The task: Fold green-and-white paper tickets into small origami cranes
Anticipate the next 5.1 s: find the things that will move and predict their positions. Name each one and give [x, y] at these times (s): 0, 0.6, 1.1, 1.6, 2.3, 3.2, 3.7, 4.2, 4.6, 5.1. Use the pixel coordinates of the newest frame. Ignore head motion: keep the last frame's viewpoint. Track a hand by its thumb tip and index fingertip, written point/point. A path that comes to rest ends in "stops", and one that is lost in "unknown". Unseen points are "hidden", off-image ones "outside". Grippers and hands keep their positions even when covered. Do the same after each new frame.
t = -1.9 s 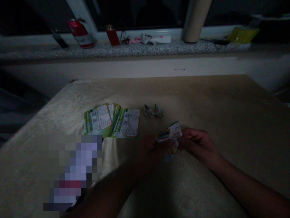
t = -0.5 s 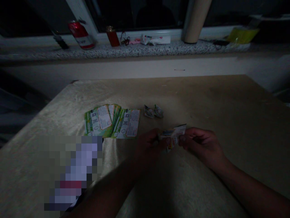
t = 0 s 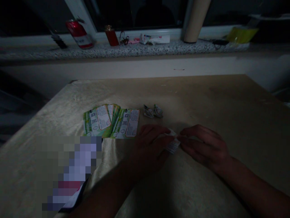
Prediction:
left hand: [169, 145]/[174, 140] [165, 155]/[171, 154] [166, 156]/[173, 153] [166, 155]/[172, 152] [165, 154]/[172, 151] [167, 156]/[171, 153] [167, 156]/[172, 153] [164, 155]/[170, 153] [165, 151]/[169, 151] [163, 143]/[162, 147]
right hand: [183, 143]/[179, 143] [175, 146]/[173, 142] [176, 134]/[178, 133] [175, 141]/[175, 135] [167, 135]/[172, 129] [175, 127]/[180, 125] [175, 140]/[175, 136] [176, 147]/[173, 136] stops

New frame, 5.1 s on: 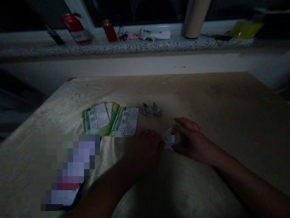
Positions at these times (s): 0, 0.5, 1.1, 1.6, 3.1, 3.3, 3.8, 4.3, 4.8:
left hand: [162, 142]/[161, 145] [163, 142]/[161, 145] [163, 142]/[161, 144] [163, 141]/[161, 144] [164, 141]/[160, 144] [163, 142]/[160, 144] [168, 143]/[159, 145] [167, 145]/[156, 145] [157, 144]/[158, 142]
right hand: [176, 146]/[172, 135] [175, 146]/[172, 135] [174, 146]/[172, 136] [175, 147]/[172, 135] [174, 148]/[164, 140] stops

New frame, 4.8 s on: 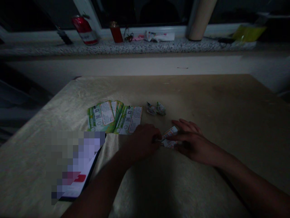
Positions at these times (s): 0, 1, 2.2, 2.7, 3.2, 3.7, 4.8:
partly folded green-and-white paper ticket: [169, 137] [170, 136] [171, 135] [170, 136] [170, 138] [170, 138] [175, 153]
left hand: [160, 142]/[161, 140] [162, 145]/[171, 145] [162, 146]/[173, 146] [161, 146]/[172, 146] [167, 147]/[170, 142] [168, 145]/[169, 141] [169, 142]/[166, 149]
right hand: [177, 145]/[168, 139] [176, 144]/[170, 130] [177, 139]/[172, 123] [177, 128]/[173, 116] [177, 147]/[169, 137] [175, 149]/[171, 142] [171, 141]/[171, 142]

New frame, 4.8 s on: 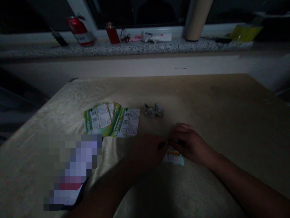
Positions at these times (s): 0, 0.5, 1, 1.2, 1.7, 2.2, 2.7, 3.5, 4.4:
partly folded green-and-white paper ticket: [174, 156] [172, 160] [171, 151] [174, 145] [175, 147] [175, 148] [172, 148] stops
left hand: [168, 145]/[165, 151] [167, 145]/[163, 150] [157, 140]/[154, 145] [152, 134]/[150, 138] [166, 140]/[167, 135] [169, 160]/[169, 142] [170, 160]/[168, 145] [169, 153]/[166, 152] [165, 147]/[163, 149]
right hand: [170, 143]/[169, 144] [170, 145]/[169, 147] [178, 141]/[178, 144] [181, 136]/[181, 140] [176, 138]/[176, 133] [175, 138]/[174, 142] [174, 143]/[171, 144] [179, 153]/[175, 152] [177, 148]/[179, 150]

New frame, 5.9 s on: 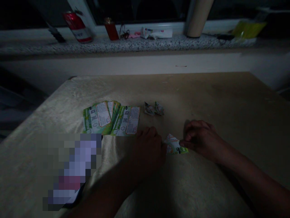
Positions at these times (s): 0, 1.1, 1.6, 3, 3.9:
partly folded green-and-white paper ticket: [174, 145] [172, 145] [172, 144] [170, 141] [167, 140]
left hand: [166, 145]/[160, 147] [158, 149]/[162, 143] [166, 151]/[163, 145] [164, 146]/[165, 146] [161, 141]/[161, 139]
right hand: [182, 143]/[187, 145] [185, 143]/[185, 140] [180, 145]/[177, 142] [183, 150]/[173, 149] [173, 149]/[169, 148]

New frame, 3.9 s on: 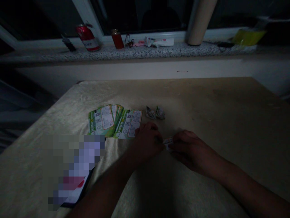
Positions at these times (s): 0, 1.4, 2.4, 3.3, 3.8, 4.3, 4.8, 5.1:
partly folded green-and-white paper ticket: [168, 144] [168, 143] [175, 144] [175, 145] [174, 152] [173, 155] [171, 161] [172, 163]
left hand: [162, 145]/[162, 143] [158, 143]/[159, 142] [169, 149]/[169, 141] [168, 149]/[169, 142] [177, 152]/[173, 156] [179, 152]/[178, 155] [178, 153]/[176, 161] [177, 157]/[168, 164]
right hand: [173, 153]/[169, 152] [175, 153]/[169, 150] [182, 140]/[178, 137] [183, 138]/[183, 138] [184, 136]/[179, 139] [179, 152]/[177, 155] [179, 156]/[179, 163] [178, 157]/[190, 164]

